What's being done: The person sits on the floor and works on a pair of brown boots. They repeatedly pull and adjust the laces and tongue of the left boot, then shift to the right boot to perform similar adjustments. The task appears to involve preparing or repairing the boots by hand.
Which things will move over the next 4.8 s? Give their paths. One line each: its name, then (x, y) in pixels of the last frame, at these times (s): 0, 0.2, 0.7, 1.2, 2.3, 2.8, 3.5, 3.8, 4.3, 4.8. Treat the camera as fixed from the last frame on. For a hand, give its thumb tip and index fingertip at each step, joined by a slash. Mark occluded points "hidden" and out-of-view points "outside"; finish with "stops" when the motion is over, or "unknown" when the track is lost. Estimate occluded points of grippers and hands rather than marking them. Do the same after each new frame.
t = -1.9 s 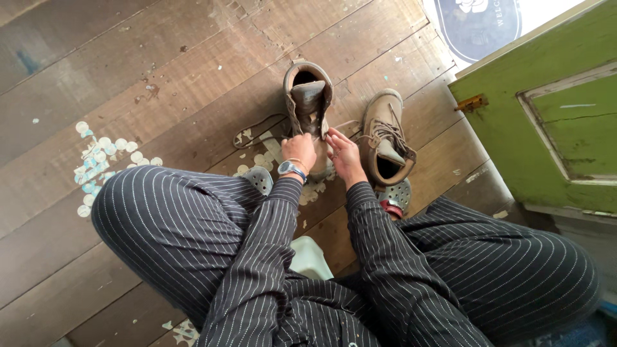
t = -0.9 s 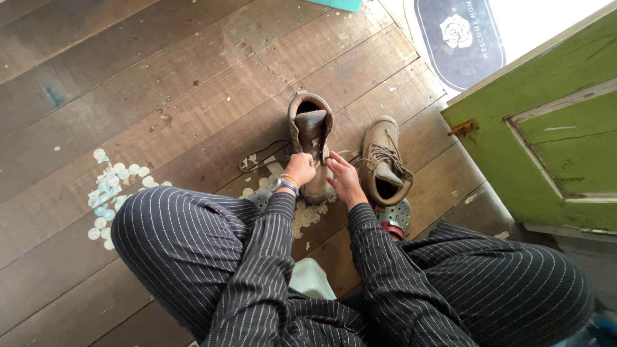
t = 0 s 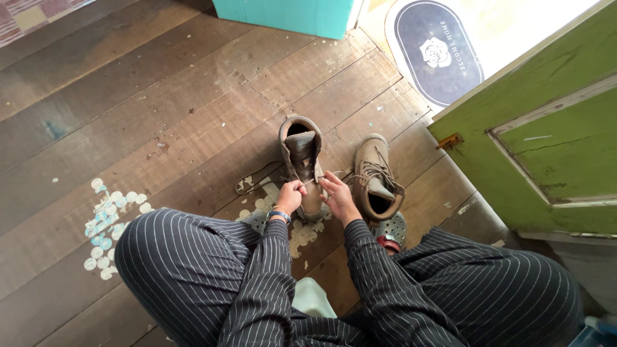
left hand: (298, 192)/(303, 191) (305, 181)/(306, 182) (305, 178)/(302, 182) (302, 186)/(299, 191) (296, 178)/(295, 185) (307, 192)/(304, 192) (308, 183)/(308, 185) (306, 179)/(306, 185) (303, 177)/(303, 183) (295, 174)/(297, 181)

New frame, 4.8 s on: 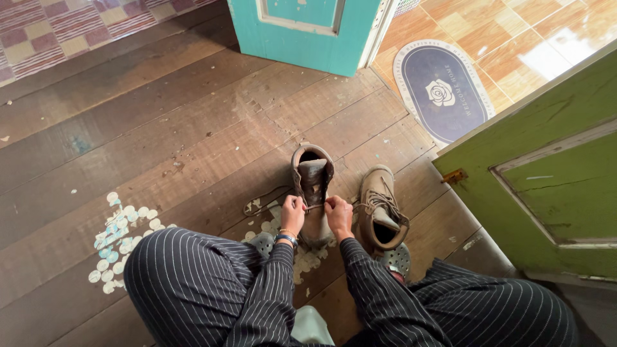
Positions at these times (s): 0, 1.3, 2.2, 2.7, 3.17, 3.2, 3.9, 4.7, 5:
left hand: (301, 197)/(302, 204) (297, 215)/(296, 212) (304, 211)/(297, 212) stops
right hand: (326, 202)/(328, 200) (311, 208)/(313, 208) (309, 212)/(312, 211) (316, 211)/(318, 211) (306, 209)/(310, 208) (305, 210)/(310, 208) (314, 209)/(314, 210) (314, 208)/(315, 210) (309, 209)/(312, 210)

